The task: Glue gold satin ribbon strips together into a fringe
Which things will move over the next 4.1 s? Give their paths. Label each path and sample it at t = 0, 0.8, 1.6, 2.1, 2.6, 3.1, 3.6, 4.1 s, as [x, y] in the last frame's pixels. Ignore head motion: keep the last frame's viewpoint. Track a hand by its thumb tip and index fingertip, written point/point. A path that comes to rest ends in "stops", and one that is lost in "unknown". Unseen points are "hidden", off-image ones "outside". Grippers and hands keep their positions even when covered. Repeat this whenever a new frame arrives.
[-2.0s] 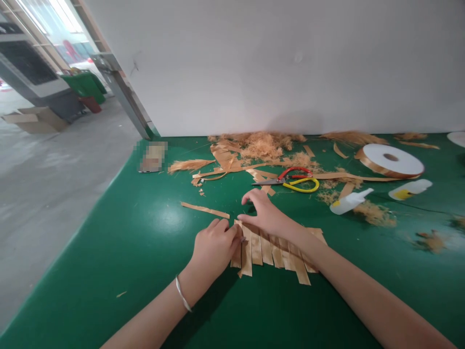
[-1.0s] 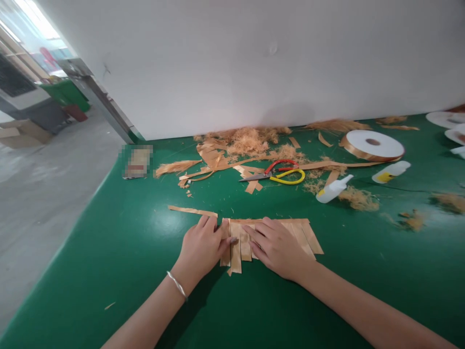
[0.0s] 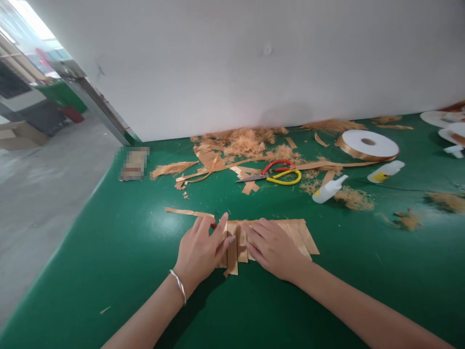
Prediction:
short gold satin ribbon strip: [248, 187] [250, 179] [247, 216] [239, 215] [229, 210] [234, 221] [215, 208] [214, 207]
left hand: [226, 237]/[227, 219] [247, 184]/[241, 191] [243, 230]/[236, 242] [236, 227]/[225, 229] [227, 224]/[233, 217] [233, 238]/[237, 238] [217, 222]/[223, 222] [210, 221]/[219, 215]
right hand: [247, 243]/[239, 227] [251, 238]/[242, 225] [267, 192]/[263, 197] [266, 143]/[269, 146] [243, 194]/[243, 197] [236, 218]/[239, 211] [328, 201]/[352, 189] [313, 189]/[314, 192]

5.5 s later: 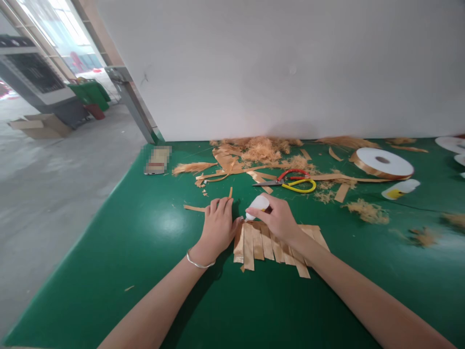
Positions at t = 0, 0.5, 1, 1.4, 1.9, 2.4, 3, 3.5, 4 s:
right hand: [247, 208]/[260, 212] [248, 210]/[262, 215] [252, 211]/[265, 216] [255, 211]/[267, 215] [248, 209]/[262, 215] [249, 209]/[264, 216] [251, 211]/[268, 217] stops

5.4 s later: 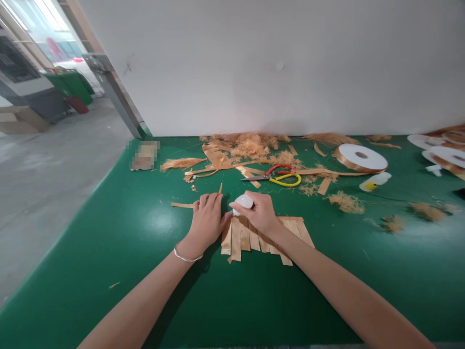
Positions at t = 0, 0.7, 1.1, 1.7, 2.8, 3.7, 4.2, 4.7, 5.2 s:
white glue bottle with yellow label: [243, 204] [252, 195] [246, 201] [248, 204] [275, 197] [270, 194] [270, 202] [262, 199] [268, 203]
right hand: [231, 204]/[248, 210] [244, 191]/[251, 198] [234, 201]/[251, 208] [237, 206]/[254, 211] [272, 185]/[274, 189] [270, 184]/[273, 189] [264, 203]/[273, 206] [272, 204]/[264, 203] [265, 210]/[270, 207]

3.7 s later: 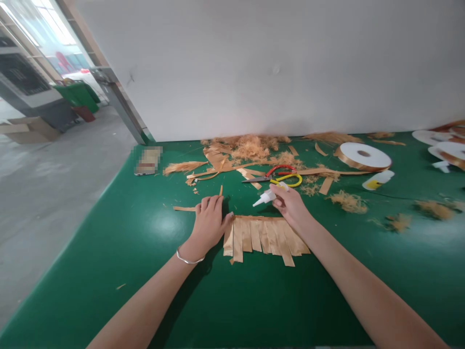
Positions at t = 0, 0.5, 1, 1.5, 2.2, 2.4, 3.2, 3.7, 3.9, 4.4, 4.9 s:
white glue bottle with yellow label: [270, 195] [271, 203] [263, 200] [269, 204] [283, 201] [283, 198] [280, 185] [277, 175] [285, 180] [254, 195] [249, 201]
right hand: [270, 185]/[274, 190] [265, 204]/[274, 206] [273, 205]/[265, 204] [266, 211]/[271, 208] [275, 197]/[283, 204] [277, 202]/[285, 205] unknown

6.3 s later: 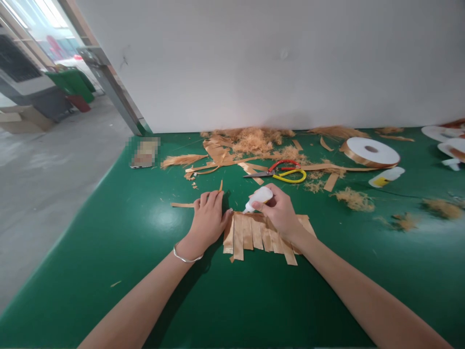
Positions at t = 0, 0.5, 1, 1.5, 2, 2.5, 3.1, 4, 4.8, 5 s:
white glue bottle with yellow label: [259, 199] [265, 200] [277, 202] [250, 194] [243, 197] [255, 198] [261, 197] [312, 190] [326, 188] [324, 188]
right hand: [251, 201]/[259, 199] [257, 202]/[266, 200] [267, 206]/[275, 201] [242, 201]/[247, 195] [235, 204]/[240, 198] [246, 203]/[251, 197] [251, 203]/[255, 197] [313, 188]/[313, 187] [334, 180]/[322, 191] [333, 181]/[318, 189]

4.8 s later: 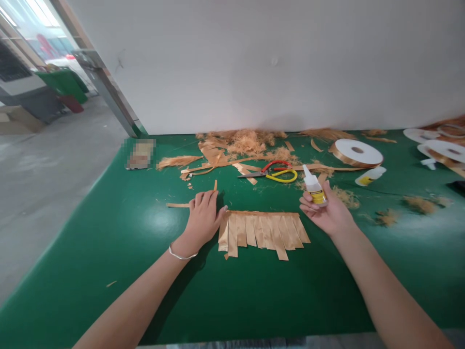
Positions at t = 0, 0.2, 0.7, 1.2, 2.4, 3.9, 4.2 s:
short gold satin ribbon strip: [215, 186] [215, 187] [217, 191] [219, 194] [229, 209] [205, 195] [206, 196]
shiny gold satin ribbon piece: [241, 169] [241, 169] [241, 169] [241, 169] [241, 169] [238, 169] [235, 153]
left hand: [224, 207]/[219, 193] [224, 207]/[219, 193] [219, 202]/[224, 197] [221, 202]/[216, 198] [231, 210]/[213, 198] [204, 189]/[202, 186] [208, 185]/[208, 181]
right hand: [321, 179]/[310, 190] [319, 181]/[307, 189] [304, 189]/[306, 182] [310, 191]/[328, 175] [236, 222]/[235, 211] [237, 172]/[240, 167] [234, 162]/[234, 152]

